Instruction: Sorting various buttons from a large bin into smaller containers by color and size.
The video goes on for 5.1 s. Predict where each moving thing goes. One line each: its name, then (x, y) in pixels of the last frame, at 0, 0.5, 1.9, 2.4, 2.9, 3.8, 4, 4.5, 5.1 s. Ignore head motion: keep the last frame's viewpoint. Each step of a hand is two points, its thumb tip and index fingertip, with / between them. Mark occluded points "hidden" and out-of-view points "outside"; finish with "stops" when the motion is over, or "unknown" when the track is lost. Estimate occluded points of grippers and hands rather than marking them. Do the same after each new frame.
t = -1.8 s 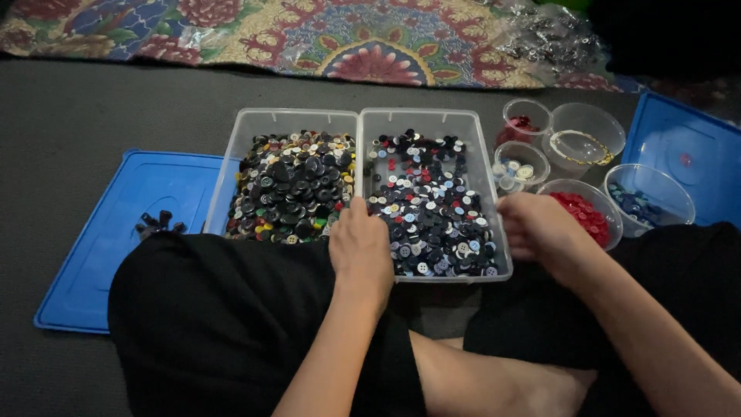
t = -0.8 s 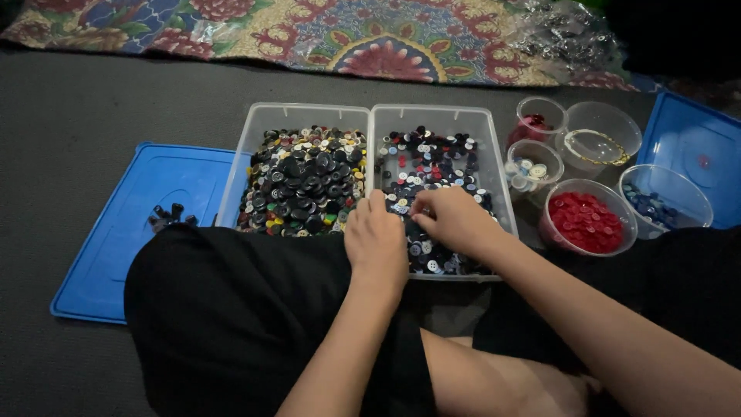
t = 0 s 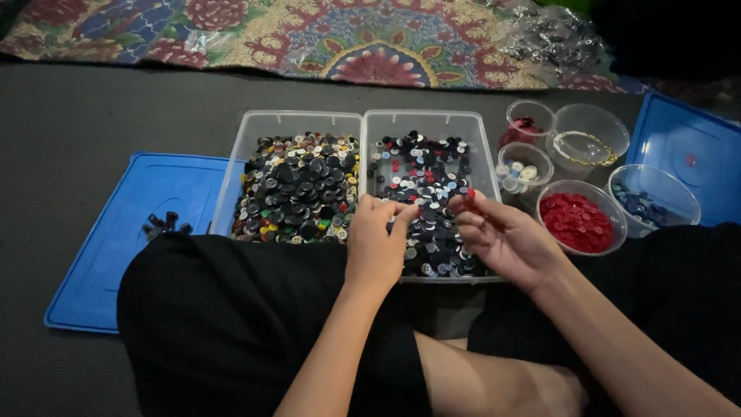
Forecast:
small red buttons bunch: (470, 195) hidden hidden hidden hidden hidden hidden (519, 195) hidden
left hand: (411, 205)/(412, 219) (416, 201)/(426, 220) (401, 200)/(412, 195) (411, 198)/(412, 199) (447, 206)/(446, 205) (442, 207)/(444, 207) (437, 198)/(441, 203) (427, 184)/(432, 190) (459, 237)/(464, 242)
right hand: (475, 196)/(462, 192) (432, 221)/(423, 232) (477, 196)/(472, 192) (458, 202)/(457, 201) (489, 209)/(486, 199) (475, 214)/(478, 211) (476, 214)/(481, 211) (526, 186)/(516, 190) (486, 257)/(482, 252)

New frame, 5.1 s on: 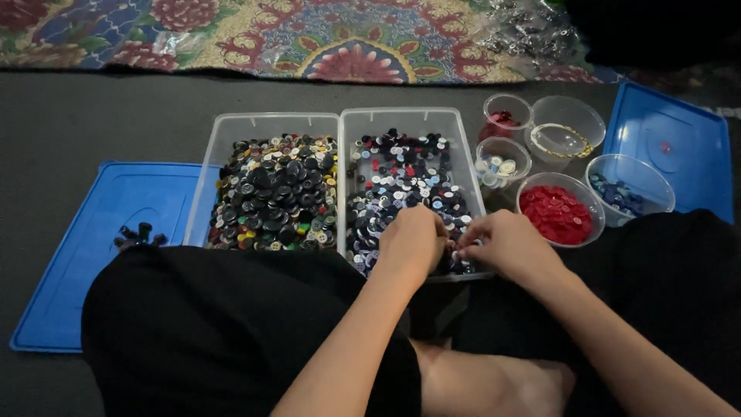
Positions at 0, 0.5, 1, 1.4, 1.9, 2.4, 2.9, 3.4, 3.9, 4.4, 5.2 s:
small red buttons bunch: hidden hidden (388, 202) hidden hidden hidden (377, 227) hidden hidden hidden hidden
left hand: (438, 236)/(444, 240) (436, 243)/(439, 245) (382, 193)/(381, 205) (400, 196)/(407, 217) (416, 228)/(420, 225) (426, 216)/(427, 224) (374, 202)/(380, 222) (386, 227)/(390, 219) (400, 233)/(402, 234) (392, 203)/(392, 213) (412, 224)/(401, 219)
right hand: (466, 255)/(462, 251) (468, 256)/(462, 251) (462, 239)/(461, 241) (495, 199)/(497, 212) (481, 210)/(477, 230) (461, 240)/(456, 233) (460, 237)/(458, 229) (454, 234)/(454, 231) (471, 198)/(478, 210) (479, 207)/(465, 214) (459, 257)/(456, 251)

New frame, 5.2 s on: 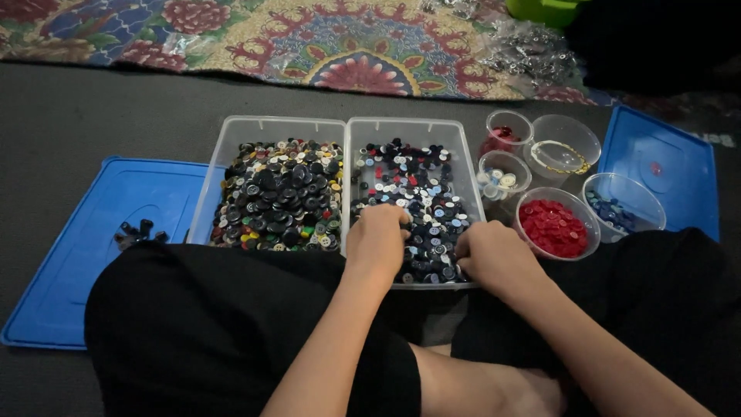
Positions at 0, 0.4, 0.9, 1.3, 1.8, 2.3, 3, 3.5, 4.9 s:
small brown button: hidden hidden hidden hidden (405, 210) hidden hidden (143, 254) (143, 254)
left hand: (417, 231)/(406, 226) (405, 234)/(397, 233) (416, 226)/(410, 226) (355, 186)/(368, 193) (406, 211)/(402, 212) (327, 162)/(329, 174) (139, 261)/(132, 267) (304, 149)/(308, 161) (371, 162)/(380, 181)
right hand: (462, 265)/(459, 259) (476, 209)/(482, 219) (470, 214)/(453, 226) (422, 206)/(427, 214) (411, 221)/(411, 216) (400, 189)/(398, 182) (379, 198)/(377, 195) (413, 157)/(423, 166) (414, 186)/(413, 185)

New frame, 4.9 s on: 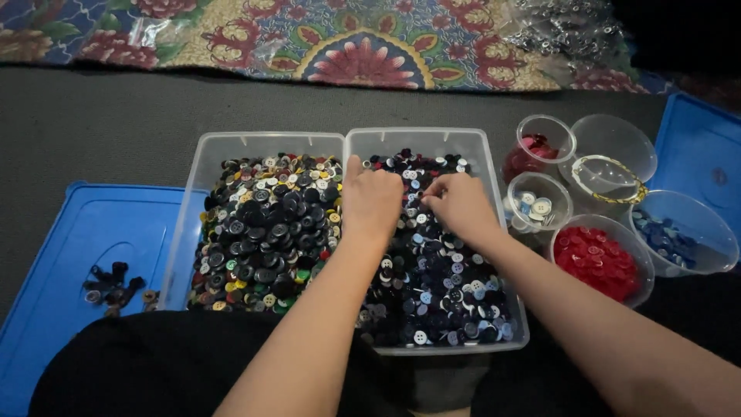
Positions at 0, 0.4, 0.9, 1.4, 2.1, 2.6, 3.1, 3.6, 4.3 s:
left hand: (378, 178)/(388, 199) (374, 187)/(383, 203) (364, 127)/(367, 138) (407, 186)/(416, 201) (390, 200)/(390, 194) (392, 202)/(384, 200) (394, 189)/(395, 203) (363, 197)/(379, 207) (305, 212)/(335, 225)
right hand: (427, 203)/(426, 201) (463, 181)/(466, 196) (425, 187)/(431, 196) (445, 172)/(443, 193) (450, 183)/(447, 196) (445, 175)/(436, 183) (430, 200)/(427, 194) (392, 162)/(395, 166) (323, 160)/(319, 164)

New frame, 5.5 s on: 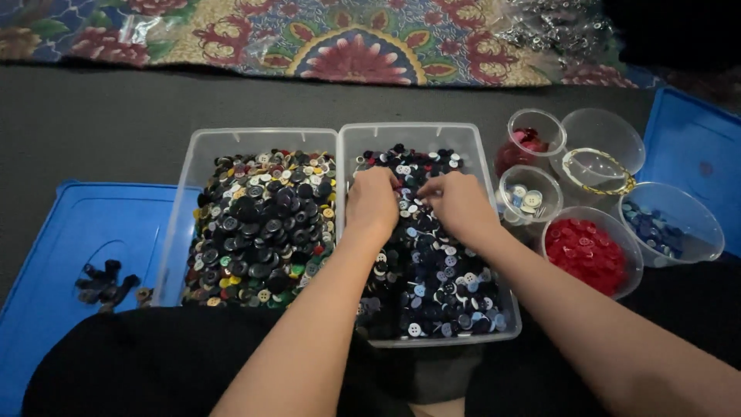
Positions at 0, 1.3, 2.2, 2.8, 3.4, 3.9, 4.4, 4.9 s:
left hand: (391, 194)/(395, 190) (393, 190)/(399, 191) (392, 178)/(393, 188) (432, 192)/(455, 189) outside/(690, 252) (434, 254)/(423, 214) (411, 211)/(404, 215) (398, 234)/(398, 240)
right hand: (430, 202)/(421, 199) (464, 149)/(465, 162) (429, 211)/(426, 208) (451, 223)/(434, 220) (634, 223)/(600, 241) (595, 225)/(583, 226) (436, 221)/(430, 196) (434, 270)/(415, 247)

